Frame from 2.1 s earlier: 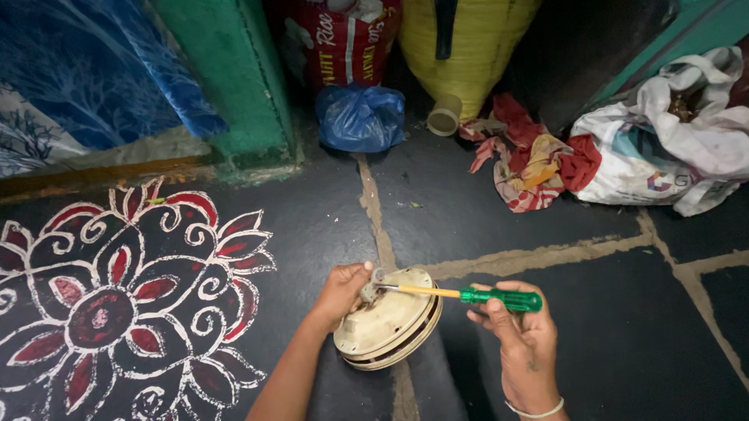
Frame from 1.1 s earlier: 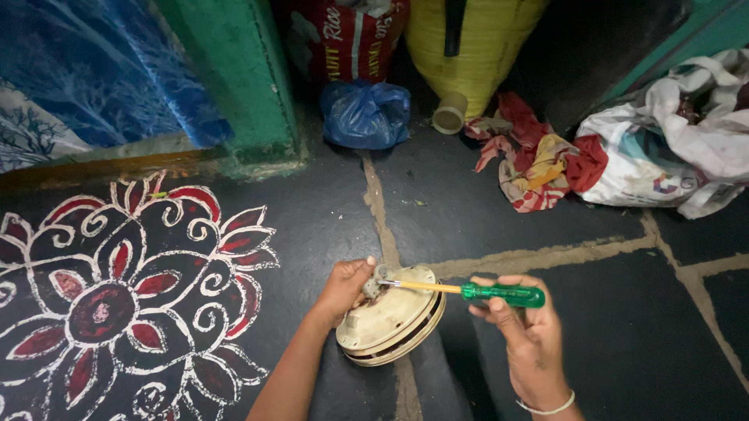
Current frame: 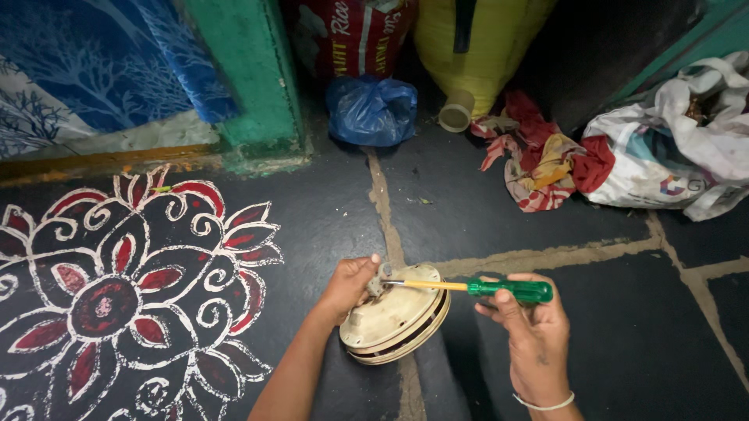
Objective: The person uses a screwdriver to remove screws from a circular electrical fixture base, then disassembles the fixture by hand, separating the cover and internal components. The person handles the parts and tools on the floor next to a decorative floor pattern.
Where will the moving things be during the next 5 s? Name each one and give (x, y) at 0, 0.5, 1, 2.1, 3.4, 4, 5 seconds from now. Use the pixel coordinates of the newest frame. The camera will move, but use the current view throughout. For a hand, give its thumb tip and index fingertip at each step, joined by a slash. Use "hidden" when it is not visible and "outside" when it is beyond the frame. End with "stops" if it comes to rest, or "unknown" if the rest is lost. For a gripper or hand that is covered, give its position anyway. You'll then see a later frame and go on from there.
green-handled screwdriver with yellow shaft: (468, 288) (469, 289) (470, 289) (468, 287) (446, 286) (472, 281) (466, 287)
left hand: (376, 256)/(381, 280) (381, 258)/(385, 280) (379, 256)/(385, 280) (379, 255)/(387, 278) (365, 249)/(374, 272) (399, 266)/(401, 286) (382, 254)/(387, 279)
right hand: (502, 292)/(507, 279) (501, 294)/(508, 282) (503, 293)/(509, 282) (499, 292)/(506, 280) (466, 303)/(472, 283) (496, 277)/(497, 272) (486, 282)/(496, 288)

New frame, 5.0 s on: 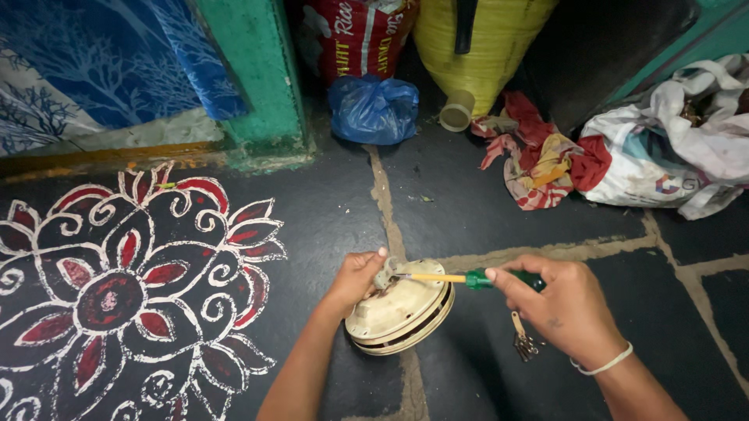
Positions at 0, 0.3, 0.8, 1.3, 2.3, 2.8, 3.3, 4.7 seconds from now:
right hand: (489, 275)/(498, 281) (521, 272)/(507, 270) (524, 278)/(511, 279) (511, 275)/(497, 270) (488, 289)/(480, 274) (483, 275)/(498, 270) (487, 293)/(489, 272) (478, 307)/(490, 285)

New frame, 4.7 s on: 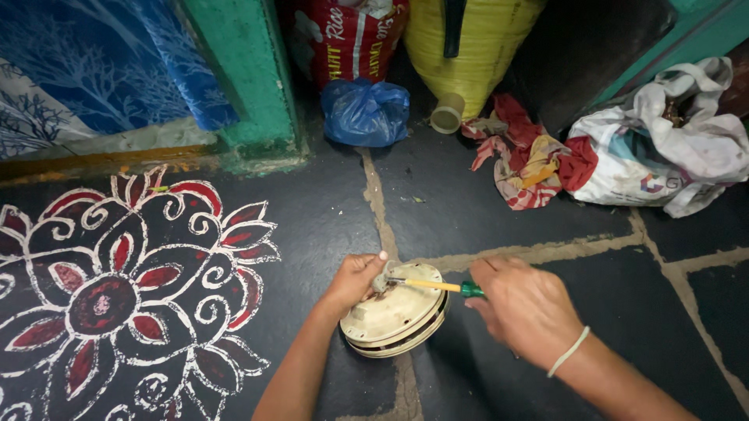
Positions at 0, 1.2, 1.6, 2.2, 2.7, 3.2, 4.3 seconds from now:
green-handled screwdriver with yellow shaft: (460, 289) (442, 291) (461, 287) (432, 288) (478, 303) (468, 307) (461, 294)
right hand: (470, 305)/(482, 284) (468, 305)/(468, 299) (458, 299)/(489, 290) (465, 301)/(460, 288) (494, 310)/(501, 304) (480, 319)/(483, 307) (473, 313)/(486, 294)

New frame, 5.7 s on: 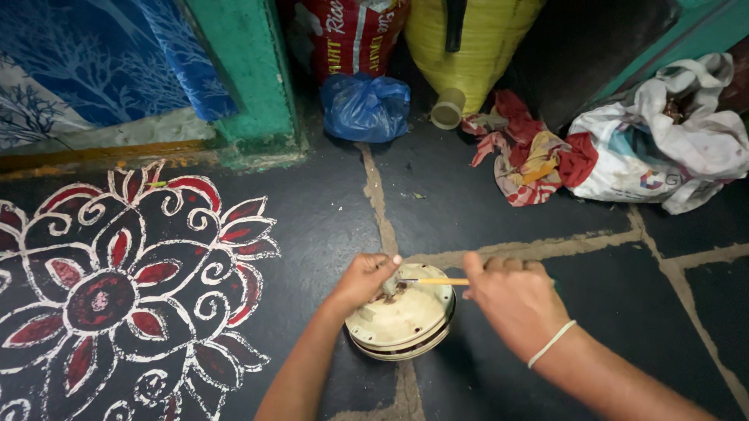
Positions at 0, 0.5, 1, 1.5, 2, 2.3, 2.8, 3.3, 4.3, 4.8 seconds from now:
green-handled screwdriver with yellow shaft: (461, 282) (471, 288) (453, 290) (465, 285) (469, 283) (471, 279) (484, 295) (474, 293) stops
right hand: (473, 294)/(490, 279) (497, 311)/(491, 292) (480, 311)/(477, 300) (475, 302)/(485, 287) (479, 291)/(498, 284) (481, 297)/(489, 279) (497, 314)/(503, 297) (480, 308)/(486, 288) stops

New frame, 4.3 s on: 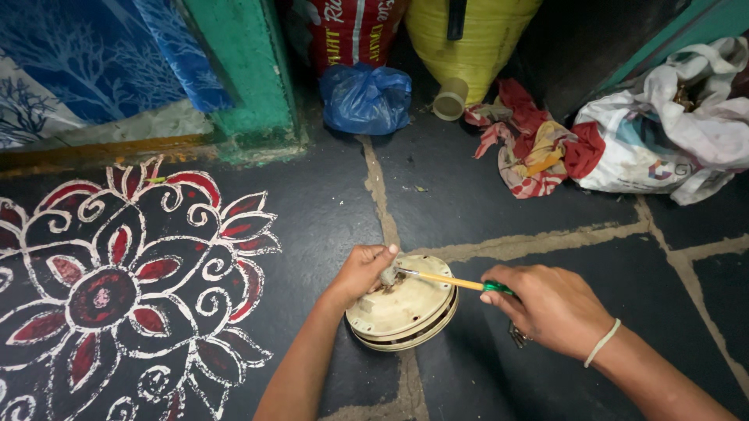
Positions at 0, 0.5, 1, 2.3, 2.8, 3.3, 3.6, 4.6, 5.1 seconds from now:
green-handled screwdriver with yellow shaft: (472, 285) (471, 286) (471, 285) (463, 275) (476, 272) (473, 311) (491, 323) (520, 322) (538, 351)
round cream fixture housing with metal shaft: (401, 303) (401, 302) (401, 302) (398, 303) (402, 308) (402, 306) (408, 305) (422, 321) (443, 337)
left hand: (396, 247)/(396, 269) (396, 246)/(396, 270) (395, 246)/(396, 270) (392, 246)/(396, 268) (401, 254)/(398, 274) (400, 254)/(396, 276) (420, 280)/(409, 290) (423, 299)/(381, 285) (435, 299)/(423, 296)
right hand: (477, 298)/(483, 282) (478, 299)/(485, 284) (478, 298)/(485, 283) (490, 281)/(478, 269) (484, 286)/(507, 274) (499, 321)/(498, 337) (516, 340)/(511, 347) (537, 351)/(523, 346) (550, 373)/(544, 352)

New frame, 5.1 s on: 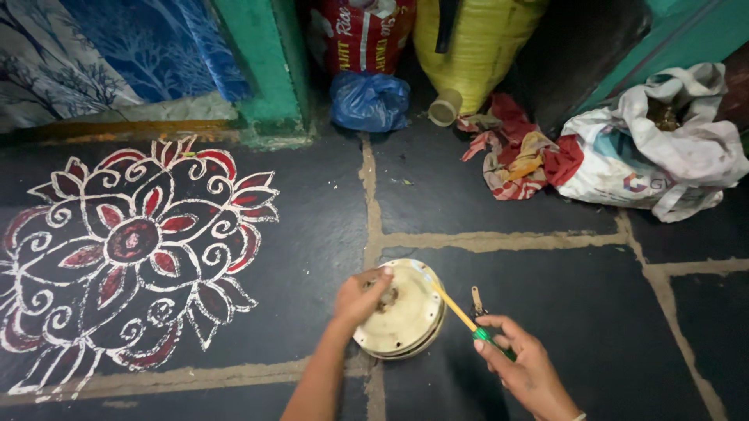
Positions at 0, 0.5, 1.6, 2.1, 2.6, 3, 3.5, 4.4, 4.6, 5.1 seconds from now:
green-handled screwdriver with yellow shaft: (469, 323) (488, 323) (442, 311) (442, 313) (440, 306) (432, 298) (428, 295) (427, 293) (419, 294) (431, 299)
left hand: (391, 272)/(387, 274) (403, 272)/(398, 270) (384, 262)/(396, 266) (384, 262)/(394, 267) (385, 264)/(396, 269) (382, 260)/(395, 264) (383, 263)/(395, 269) (386, 266)/(397, 271) stops
right hand: (475, 340)/(476, 326) (496, 341)/(495, 330) (450, 323)/(459, 312) (452, 325)/(459, 322) (447, 316)/(451, 303) (444, 314)/(440, 287) (438, 310)/(443, 290) (426, 304)/(445, 299) (440, 306)/(437, 301) (437, 310)/(451, 309)

